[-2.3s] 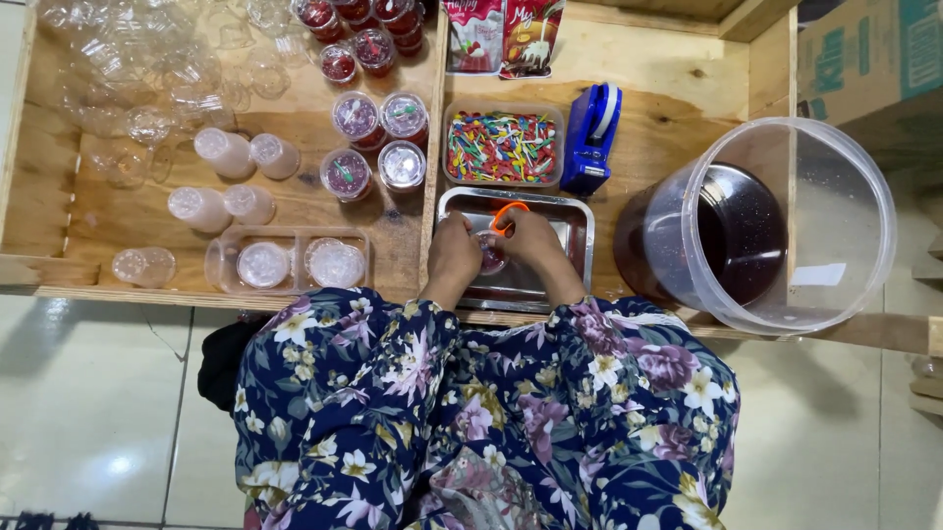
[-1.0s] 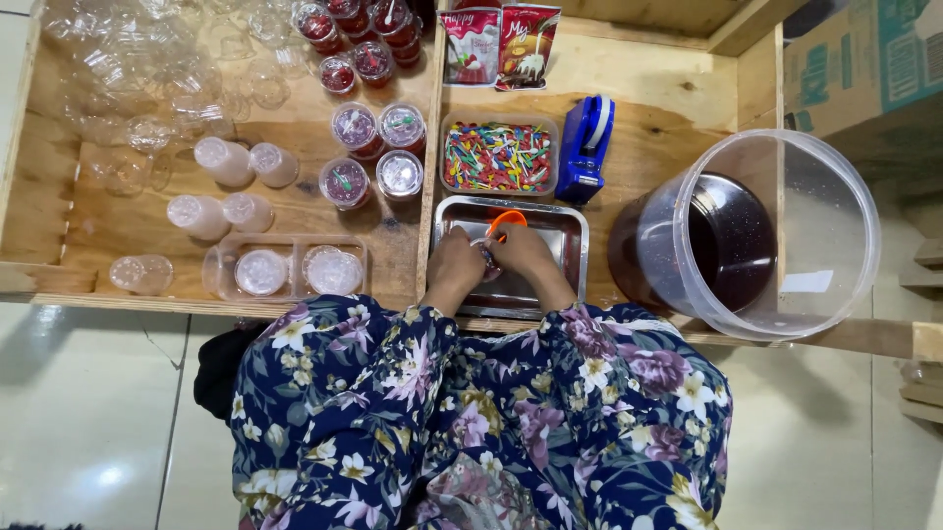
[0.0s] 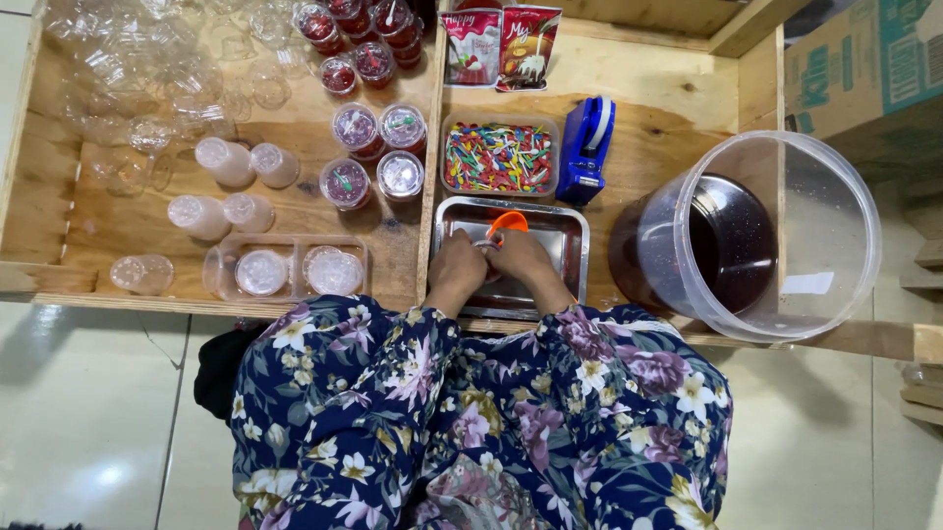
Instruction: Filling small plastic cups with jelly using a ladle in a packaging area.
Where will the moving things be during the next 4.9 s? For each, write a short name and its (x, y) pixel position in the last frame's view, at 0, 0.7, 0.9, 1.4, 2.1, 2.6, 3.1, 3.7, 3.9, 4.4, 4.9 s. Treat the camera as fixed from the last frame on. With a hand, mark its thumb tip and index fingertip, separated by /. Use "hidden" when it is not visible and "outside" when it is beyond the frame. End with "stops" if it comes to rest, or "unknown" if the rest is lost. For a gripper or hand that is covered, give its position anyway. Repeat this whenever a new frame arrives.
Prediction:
lidded cup of red jelly: (488, 255) (488, 251) (488, 250) (491, 249) (490, 253) (489, 254) (490, 247) (454, 241) (421, 231) (308, 152) (314, 102)
left hand: (475, 250)/(467, 247) (485, 252)/(471, 247) (485, 251)/(471, 247) (486, 251)/(474, 248) (478, 263)/(477, 250) (481, 263)/(482, 247) (477, 245)/(476, 239) (436, 246)/(441, 225) (401, 229)/(405, 213) (289, 157)/(287, 143) (292, 101)/(300, 105)
right hand: (487, 252)/(492, 247) (488, 251)/(494, 244) (488, 252)/(494, 244) (489, 252)/(496, 242) (490, 252)/(495, 246) (492, 246)/(496, 244) (491, 237)/(497, 236) (469, 235)/(468, 227) (438, 225)/(436, 215) (309, 140)/(306, 131) (312, 86)/(307, 82)

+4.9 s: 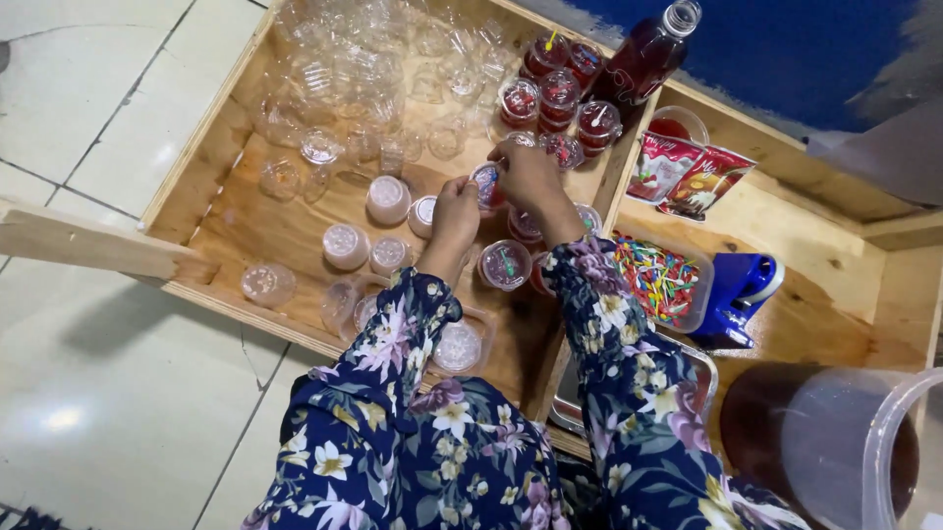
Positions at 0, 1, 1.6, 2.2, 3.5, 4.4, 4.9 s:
lidded cup of red jelly: (488, 185) hidden (487, 189) hidden (474, 205) stops
stack of translucent plastic cups: (426, 216) (434, 211) (421, 208) (409, 215) (418, 227) (431, 240) (431, 240)
small clear plastic cup: hidden hidden hidden hidden (373, 240) (590, 329) (588, 332)
left hand: (472, 181)/(471, 182) (439, 200)/(438, 193) (409, 185)/(408, 181) (404, 214)/(367, 208) (352, 225)/(350, 210) (580, 306)/(574, 300) (582, 311)/(570, 310)
right hand: (497, 174)/(490, 166) (462, 191)/(461, 178) (441, 209)/(433, 194) (424, 226)/(427, 201) (422, 218)/(423, 203) (650, 411)/(658, 396) (664, 410)/(659, 397)

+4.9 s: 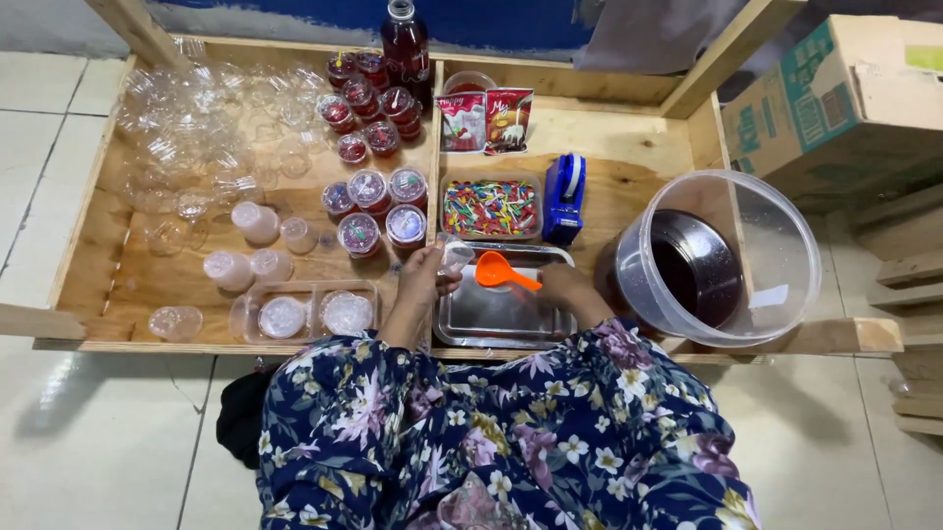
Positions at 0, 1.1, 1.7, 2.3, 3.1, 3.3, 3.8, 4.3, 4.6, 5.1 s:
orange plastic ladle: (519, 278) (685, 259) (737, 238) (720, 266) (714, 244) (736, 258) (697, 280) (708, 240) (733, 265) (692, 278)
small clear plastic cup: (454, 261) (481, 267) (477, 273) (489, 270) stops
left hand: (437, 244)/(437, 250) (475, 255)/(468, 247) (497, 275)/(476, 255) (501, 281)/(477, 256) stops
right hand: (541, 302)/(541, 296) (706, 284)/(715, 255) (765, 239)/(767, 230) (718, 262)/(716, 263) (731, 246)/(730, 235) (742, 260)/(743, 249) (712, 268)/(708, 268) (730, 245)/(728, 234) (746, 261)/(747, 259) (707, 268)/(703, 267)

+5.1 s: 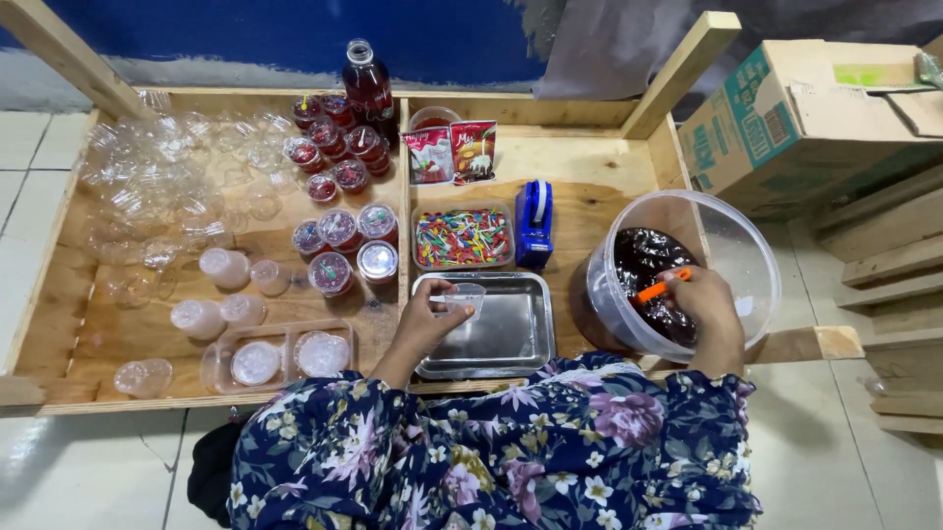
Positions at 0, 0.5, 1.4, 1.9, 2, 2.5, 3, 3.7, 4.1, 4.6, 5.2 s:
orange plastic ladle: (656, 290) (663, 256) (647, 288) (689, 259) (697, 256) (734, 253) (680, 242) (486, 276) (604, 239) (722, 264) (716, 270)
small clear plastic cup: (464, 299) (464, 299) (465, 300) (465, 298) (466, 297) (464, 296) (453, 291) (444, 285) (445, 285) (449, 292) (450, 295)
left hand: (473, 313)/(450, 289) (475, 312)/(451, 288) (475, 314)/(452, 289) (474, 311)/(452, 287) (474, 311)/(451, 287) (470, 314)/(451, 285) (463, 312)/(441, 272) (461, 306)/(429, 265) (462, 308)/(431, 267) (464, 314)/(437, 268) (465, 318)/(439, 274)
right hand: (668, 280)/(665, 278) (690, 255)/(685, 247) (663, 276)/(658, 275) (743, 251)/(733, 252) (750, 251)/(742, 251) (790, 255)/(778, 251) (765, 256)/(749, 250) (514, 294)/(507, 286) (690, 244)/(674, 241) (771, 261)/(766, 260) (783, 267)/(769, 267)

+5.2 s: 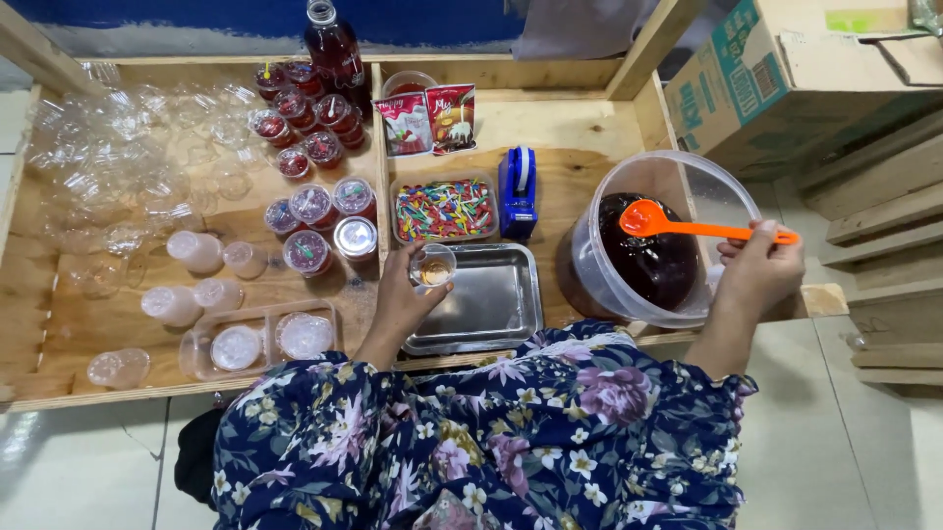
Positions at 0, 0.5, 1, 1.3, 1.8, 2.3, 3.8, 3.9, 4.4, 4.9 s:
orange plastic ladle: (706, 230) (686, 213) (500, 241) (484, 248) (721, 205) (668, 237) (551, 232) (530, 237) (477, 256) (570, 221)
right hand: (774, 225)/(759, 225) (781, 222)/(764, 218) (548, 239)/(540, 236) (517, 253)/(512, 248) (814, 231)/(794, 222) (706, 224)/(705, 227) (616, 215)/(604, 219) (594, 219)/(584, 221) (505, 263)/(501, 257) (641, 216)/(630, 216)

